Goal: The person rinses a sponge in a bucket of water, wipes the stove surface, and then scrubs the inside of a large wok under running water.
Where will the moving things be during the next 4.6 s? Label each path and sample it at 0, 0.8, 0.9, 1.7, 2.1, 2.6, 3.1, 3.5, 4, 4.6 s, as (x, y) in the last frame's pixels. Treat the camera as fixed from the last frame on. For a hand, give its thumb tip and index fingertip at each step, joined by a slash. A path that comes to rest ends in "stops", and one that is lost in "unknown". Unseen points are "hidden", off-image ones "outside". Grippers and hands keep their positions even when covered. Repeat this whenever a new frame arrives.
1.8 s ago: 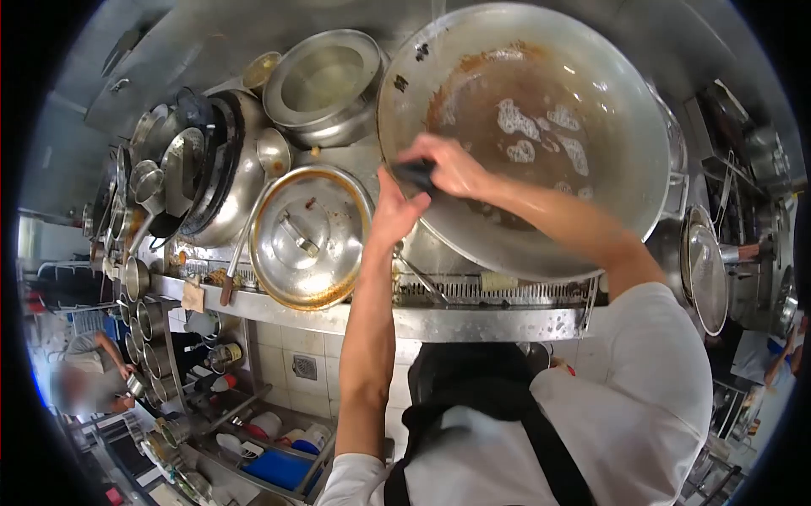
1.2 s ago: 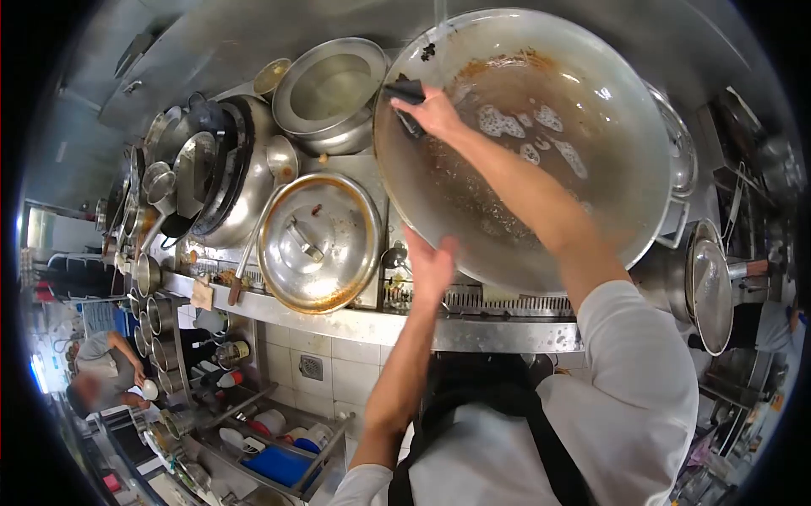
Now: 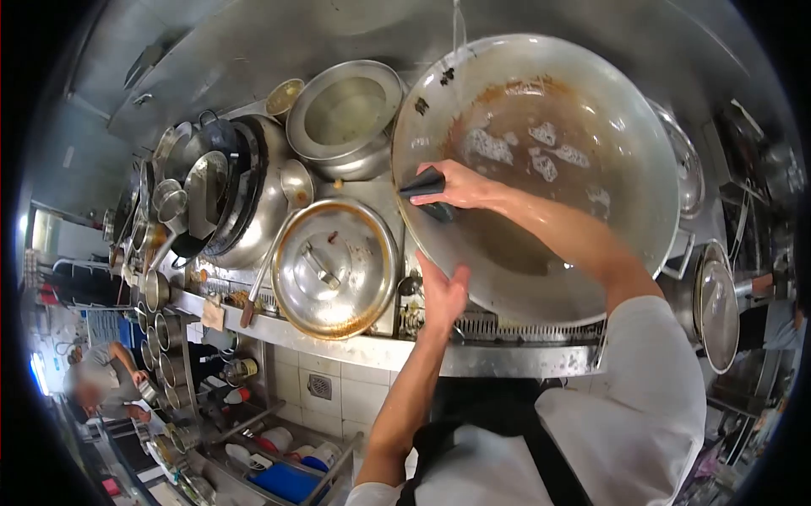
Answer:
large metal wok: (535, 175) (541, 180) (542, 177) (559, 182) (549, 180) (540, 188) (515, 199) (543, 178) stops
dark scouring sponge: (427, 188) (415, 146) (429, 187) (439, 130) (482, 229) (469, 202) (556, 105) (594, 145) (616, 106) (442, 111)
swivel faucet spout: hidden hidden hidden hidden hidden (457, 33) (457, 33) (457, 33) outside outside
left hand: (460, 264)/(434, 231) (464, 265)/(437, 234) (465, 264)/(437, 231) (466, 263)/(439, 231) (464, 264)/(439, 233) (463, 267)/(437, 233) (451, 267)/(426, 229) (518, 274)/(508, 245) outside (371, 95)/(346, 80)
right hand: (409, 179)/(411, 156) (411, 170)/(412, 150) (416, 180)/(415, 159) (427, 142)/(430, 134) (475, 237)/(473, 216) (457, 215)/(461, 198) (553, 94)/(564, 99) (597, 154)/(609, 145) (604, 112)/(625, 104) (459, 117)/(461, 85)

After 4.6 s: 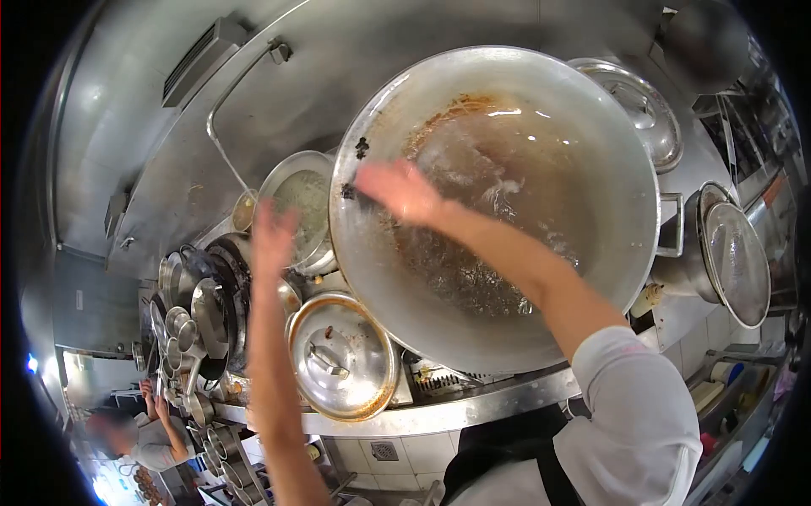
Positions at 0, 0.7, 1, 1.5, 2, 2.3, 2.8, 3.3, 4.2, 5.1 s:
dark scouring sponge: (364, 192) (343, 174) (342, 205) (339, 190) (347, 180) (354, 159) (365, 144) (367, 119) (329, 161) (331, 176)
left hand: (290, 211)/(268, 201) (356, 267)/(343, 259) (367, 287)/(355, 281) (356, 290)/(344, 274) (353, 287)/(343, 273) (355, 288)/(345, 273) (356, 288)/(347, 272) (366, 288)/(343, 274) (359, 298)/(334, 283) (363, 288)/(340, 272)
right hand: (383, 190)/(369, 159) (344, 181)/(348, 146) (341, 213)/(347, 177) (346, 209)/(347, 175) (347, 204)/(352, 172) (354, 182)/(359, 155) (355, 179)/(358, 152) (353, 143)/(356, 124) (338, 163)/(329, 148) (349, 170)/(341, 160)

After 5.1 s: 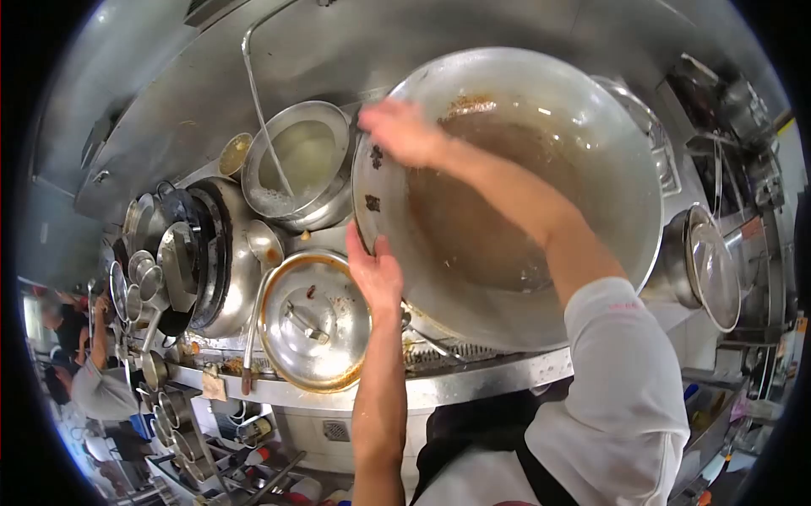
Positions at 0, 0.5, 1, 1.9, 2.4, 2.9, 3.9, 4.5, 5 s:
large metal wok: (508, 199) (510, 196) (512, 198) (518, 208) (519, 209) (519, 209) (518, 199) (524, 195) (525, 200)
dark scouring sponge: (362, 120) (377, 103) (368, 134) (363, 164) (376, 275) (356, 203) (373, 271) (404, 130) (389, 164)
left hand: (380, 237)/(355, 219) (382, 242)/(353, 225) (384, 242)/(355, 224) (474, 323)/(438, 295) (478, 330)/(441, 302) (470, 325)/(432, 304) (448, 299)/(414, 263) (364, 215)/(368, 214) (387, 204)/(381, 197)
right hand: (384, 118)/(376, 107) (373, 140)/(366, 123) (384, 135)/(376, 122) (378, 198)/(364, 183) (392, 273)/(370, 259) (374, 238)/(361, 233) (389, 269)/(368, 256) (392, 166)/(397, 141) (404, 184)/(398, 158)

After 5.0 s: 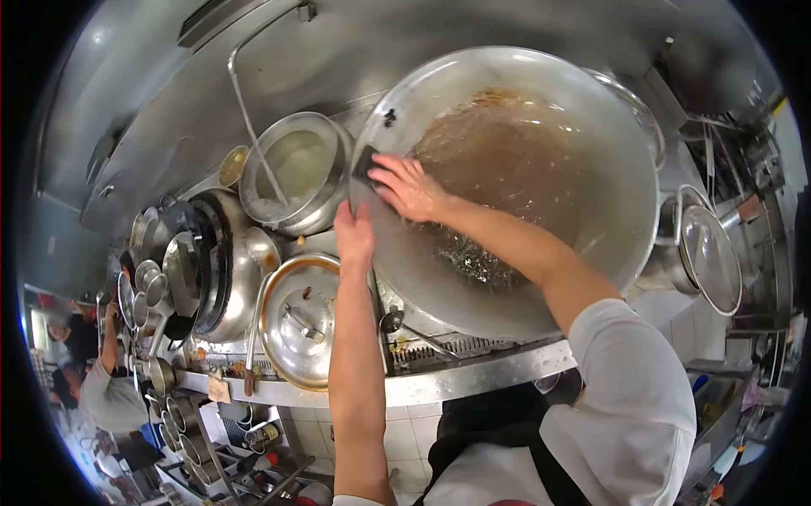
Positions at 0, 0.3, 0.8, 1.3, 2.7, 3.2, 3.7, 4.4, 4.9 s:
large metal wok: (504, 192) (500, 189) (499, 190) (501, 190) hidden hidden (482, 166) (475, 169) (481, 172)
dark scouring sponge: (369, 166) (380, 178) (528, 68) (649, 137) hidden hidden (625, 140) (457, 188) (483, 244)
left hand: (367, 202)/(363, 197) (396, 250)/(369, 233) (405, 178)/(392, 143) (419, 203)/(416, 169) unknown
right hand: (384, 184)/(377, 160) (391, 190)/(383, 159) (536, 59)/(530, 54) (651, 119)/(651, 122) unknown

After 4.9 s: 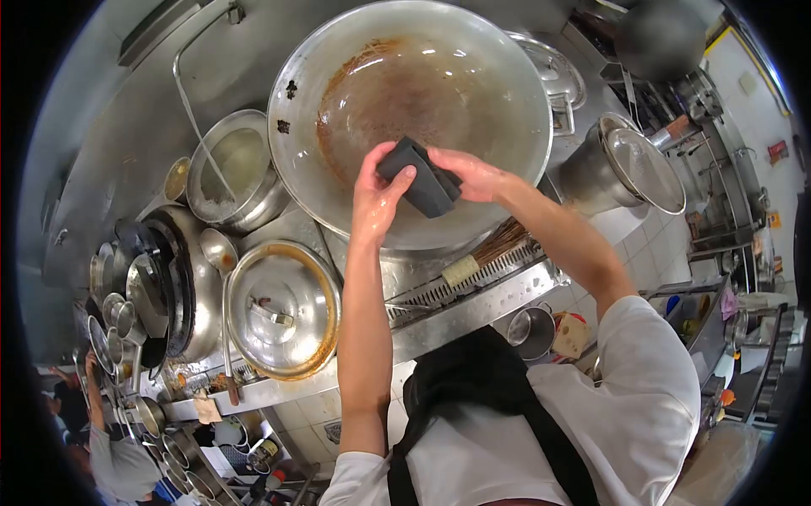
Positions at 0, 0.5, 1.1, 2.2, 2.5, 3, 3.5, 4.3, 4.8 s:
large metal wok: (411, 124) (411, 124) (394, 124) (387, 121) (387, 121) (391, 121) (397, 119) (404, 118) (403, 116)
dark scouring sponge: (419, 176) (453, 78) (376, 102) (420, 97) (386, 87) (372, 90) (345, 146) (407, 84) (408, 161)
left hand: (411, 166)/(395, 144) (324, 193)/(290, 199) (319, 195)/(310, 195) (324, 200)/(310, 197) (321, 198)/(309, 195) (321, 196)/(309, 193) (327, 194)/(314, 190) stops
right hand: (430, 152)/(409, 163) (456, 95)/(454, 79) (377, 115)/(371, 95) (409, 129)/(402, 113) (377, 110)/(373, 93) (373, 125)/(365, 109) (368, 119)/(365, 104) (409, 111)/(405, 96) (419, 164)/(405, 146)

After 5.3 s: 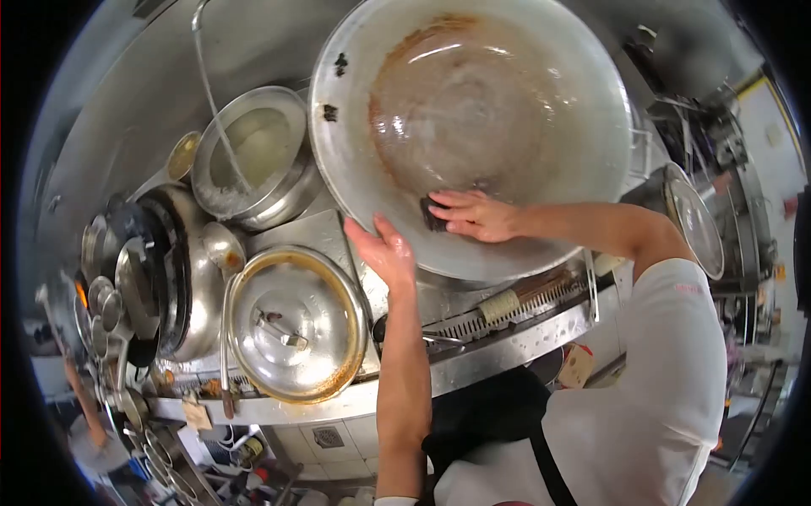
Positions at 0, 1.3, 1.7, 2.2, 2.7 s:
dark scouring sponge: (436, 213) (415, 214) (398, 172) (368, 105) (367, 102)
left hand: (378, 215)/(354, 208) (376, 205)/(361, 200) (389, 213)/(361, 202) (338, 157)/(332, 154) (343, 165)/(333, 161)
right hand: (441, 212)/(422, 194) (421, 211)/(405, 189) (412, 187)/(402, 162) (370, 135)/(377, 100) (367, 148)/(370, 117)

